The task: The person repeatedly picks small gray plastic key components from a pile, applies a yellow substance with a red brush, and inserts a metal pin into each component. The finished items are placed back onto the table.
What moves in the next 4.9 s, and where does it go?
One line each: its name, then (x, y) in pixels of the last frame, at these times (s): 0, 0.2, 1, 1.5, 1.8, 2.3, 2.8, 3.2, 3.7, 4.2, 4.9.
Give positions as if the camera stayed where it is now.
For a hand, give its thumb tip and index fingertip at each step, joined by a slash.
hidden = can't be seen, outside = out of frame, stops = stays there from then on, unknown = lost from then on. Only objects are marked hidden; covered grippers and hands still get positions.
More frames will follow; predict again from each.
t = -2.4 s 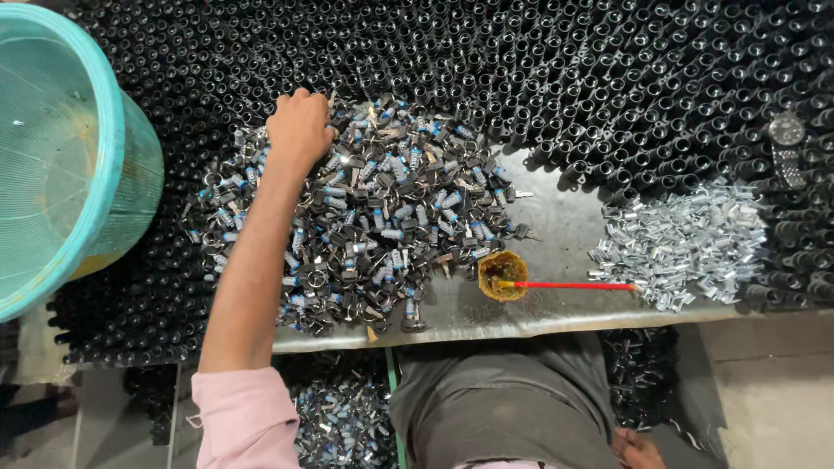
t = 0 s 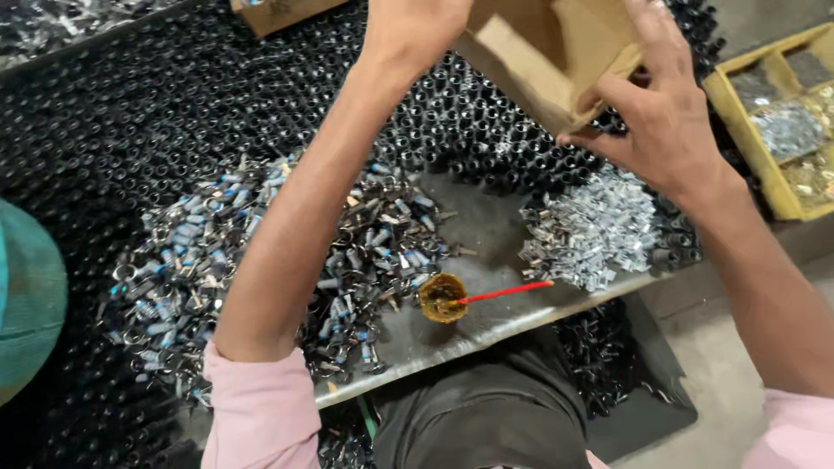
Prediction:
red brush: (496, 294) (496, 294) (496, 294) (496, 294) (496, 294) (496, 294) (496, 294) (496, 294) (493, 295) (489, 300) (523, 294)
small cardboard box: (554, 52) (623, 38) (570, 90) (570, 90) (570, 90) (570, 90) (570, 90) (570, 90) (570, 90) (570, 90) hidden
gray lock cylinder with key: hidden hidden hidden hidden (376, 362) (375, 388) (397, 386) (410, 386) (414, 377) (411, 369) (410, 340)
right hand: (568, 132)/(590, 82) (610, 107)/(640, 67) (638, 119)/(645, 115) (451, 376)/(434, 353) (413, 377)/(393, 353) (409, 387)/(397, 377) (414, 387)/(413, 377) (419, 391)/(421, 379) (486, 309)/(486, 292) (480, 309)/(482, 296) (497, 289)/(498, 283)

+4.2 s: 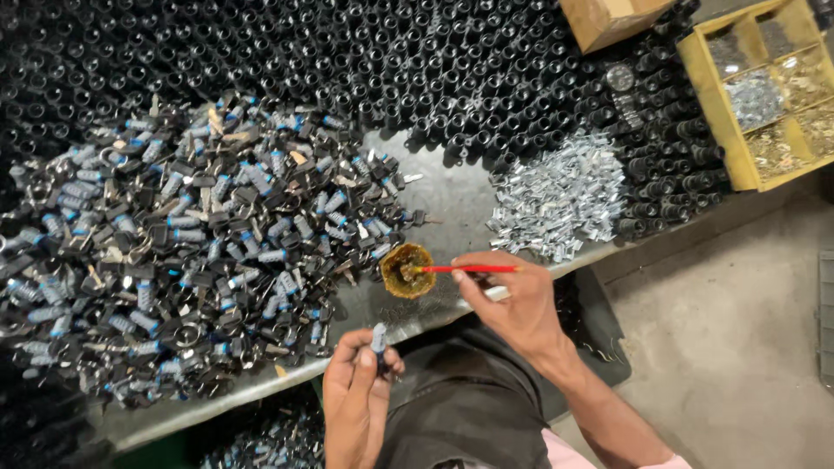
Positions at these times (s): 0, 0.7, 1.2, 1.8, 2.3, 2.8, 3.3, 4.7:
red brush: (469, 268) (505, 260) (489, 251) stops
gray lock cylinder with key: (379, 341) (380, 311) hidden hidden hidden hidden hidden hidden
gray lock cylinder with key: (317, 334) (317, 334) (317, 334) (311, 333) (354, 362) (368, 354) (376, 354) hidden
left hand: (369, 352)/(375, 336) (364, 321)/(379, 310) (272, 433)/(254, 446) (314, 341)/(303, 332) (344, 368)/(367, 344) (365, 364)/(373, 348) (367, 362)/(379, 346) (295, 468)/outside
right hand: (461, 279)/(463, 264) (480, 257)/(481, 250) (412, 340)/(400, 318) (380, 350)/(371, 308) (392, 351)/(385, 344) (384, 357)/(385, 349) (389, 360)/(395, 344) (391, 361)/(374, 323)

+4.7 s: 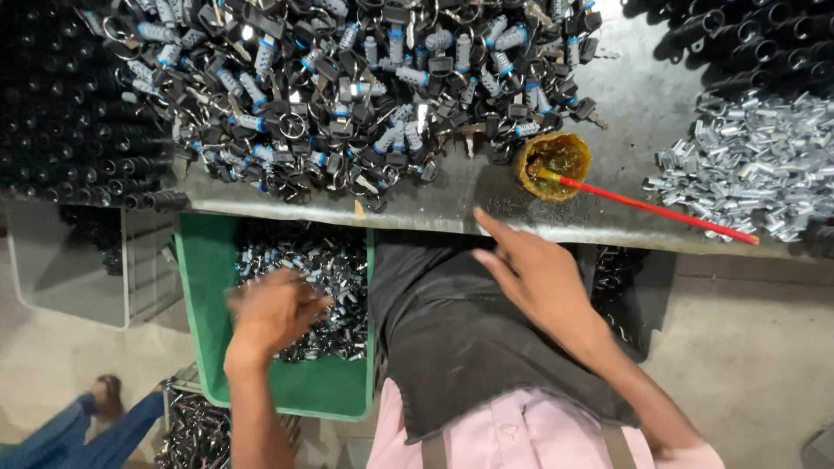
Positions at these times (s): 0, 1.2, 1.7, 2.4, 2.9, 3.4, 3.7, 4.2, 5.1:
red brush: (645, 207) (645, 207) (645, 207) (645, 207) (659, 197) (705, 225) (667, 204) stops
gray lock cylinder with key: hidden (328, 242) (446, 243) (472, 270) (504, 212) (510, 202) (374, 310) hidden hidden
gray lock cylinder with key: hidden (418, 179) (418, 179) (418, 179) (418, 179) (418, 179) (418, 179) (410, 192) (471, 244)
left hand: (328, 302)/(317, 298) (302, 247)/(322, 226) (438, 253)/(445, 235) (461, 271)/(482, 259) (484, 224)/(494, 212) (491, 210)/(505, 204) (370, 302)/(379, 302) (425, 190)/(413, 174) (458, 255)/(466, 241)
right hand: (479, 259)/(480, 212) (456, 227)/(472, 180) (468, 256)/(472, 247) (490, 283)/(516, 244) (648, 200)/(651, 190) (681, 209)/(676, 210) (527, 268)/(529, 232) (452, 220)/(476, 169) (481, 257)/(489, 248)

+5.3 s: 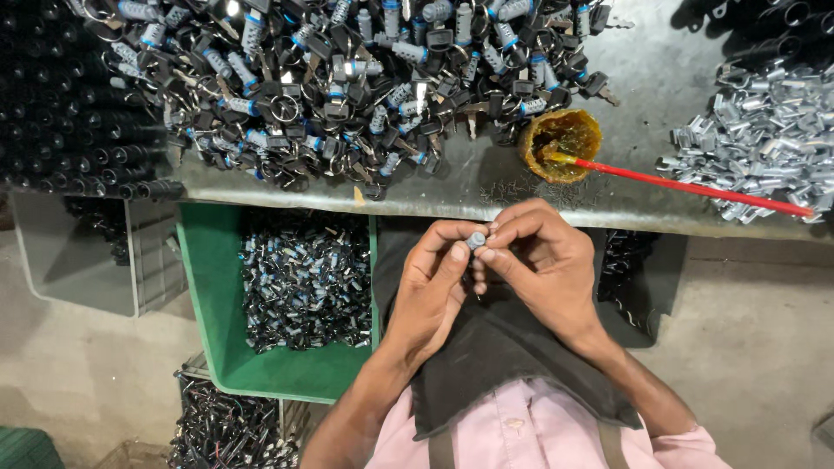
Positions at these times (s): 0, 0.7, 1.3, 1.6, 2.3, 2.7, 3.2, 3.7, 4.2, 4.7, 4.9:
red brush: (678, 184) (687, 183) (694, 198) (699, 153) stops
gray lock cylinder with key: (476, 242) (513, 197) (457, 261) hidden hidden hidden hidden hidden hidden hidden hidden
gray lock cylinder with key: (390, 165) (390, 165) (390, 165) (390, 165) (361, 203) (423, 219) (388, 200) (419, 192) (467, 208) (493, 227) (497, 225)
left hand: (460, 247)/(473, 237) (498, 212)/(508, 198) (455, 262)/(481, 248) (355, 249)/(348, 241) (364, 205)/(364, 187) (440, 222)/(441, 218) (408, 199)/(406, 203) (436, 191)/(427, 190) (460, 230)/(468, 204) (481, 236)/(491, 217) (484, 234)/(496, 218)
right hand: (486, 254)/(499, 239) (664, 183)/(672, 168) (668, 196)/(670, 182) (518, 252)/(517, 222) (473, 239)/(461, 200) (494, 239)/(496, 227) (492, 251)/(492, 239) (501, 230)/(515, 224) (529, 244)/(535, 240) (506, 240)/(515, 236) (513, 239)/(522, 235)

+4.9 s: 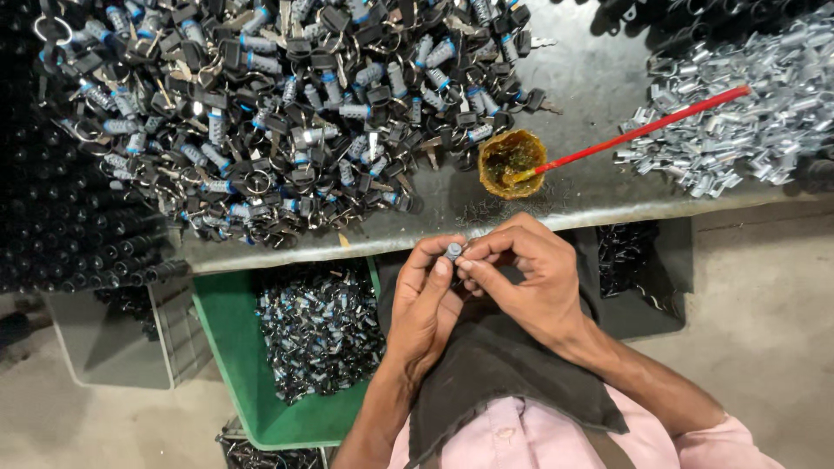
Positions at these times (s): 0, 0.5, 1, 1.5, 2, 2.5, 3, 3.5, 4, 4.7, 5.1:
red brush: (628, 135) (620, 137) (624, 195) (590, 193) (590, 193) (590, 193) (590, 193) (590, 193) (601, 186) (573, 207) (573, 207)
gray lock cylinder with key: (453, 253) (459, 241) (460, 214) hidden hidden hidden hidden hidden hidden hidden hidden
gray lock cylinder with key: hidden hidden hidden hidden hidden (346, 230) (422, 263) (437, 269) (458, 213) (384, 316) hidden
left hand: (443, 264)/(454, 245) (451, 254)/(454, 239) (443, 222)/(460, 214) (329, 327)/(322, 316) (374, 229)/(372, 213) (353, 238)/(338, 222) (417, 273)/(425, 252) (424, 272)/(446, 254) (442, 221)/(455, 214) (379, 331)/(386, 300) (331, 204)/(302, 192)
right hand: (471, 263)/(477, 259) (586, 173)/(613, 132) (606, 189)/(606, 189) (461, 275)/(450, 247) (426, 255)/(423, 244) (455, 265)/(469, 260) (439, 272)/(441, 264) (447, 280)/(466, 256) (595, 188)/(603, 179) (501, 272)/(492, 245) (418, 247)/(412, 219)

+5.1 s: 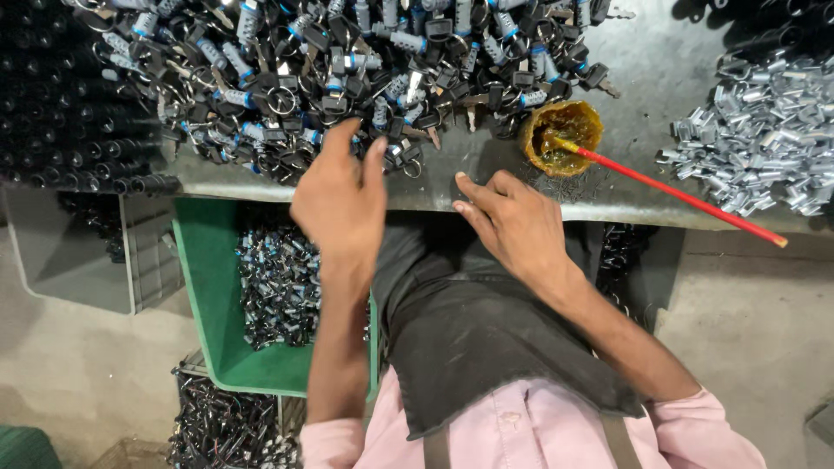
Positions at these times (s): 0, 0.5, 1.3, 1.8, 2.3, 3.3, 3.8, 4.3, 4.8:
red brush: (669, 191) (669, 191) (669, 191) (662, 173) (696, 197) (670, 186) stops
gray lock cylinder with key: hidden (392, 140) (472, 234) (493, 178) (512, 182) hidden hidden hidden hidden
gray lock cylinder with key: hidden hidden hidden hidden hidden hidden (442, 206) (473, 225) (475, 235)
left hand: (378, 144)/(350, 124) (392, 133)/(379, 129) (459, 239)/(475, 221) (481, 196)/(484, 181) (487, 191)/(501, 184) (424, 134)/(416, 113) (441, 215)/(447, 189) (467, 238)/(473, 218) (463, 245)/(473, 221)
right hand: (459, 208)/(458, 178) (471, 216)/(468, 204) (480, 245)/(489, 231) (644, 174)/(649, 168) (670, 181)/(669, 178) (457, 224)/(453, 213) (486, 234)/(495, 224) (491, 238)/(499, 228) (561, 238)/(598, 187)

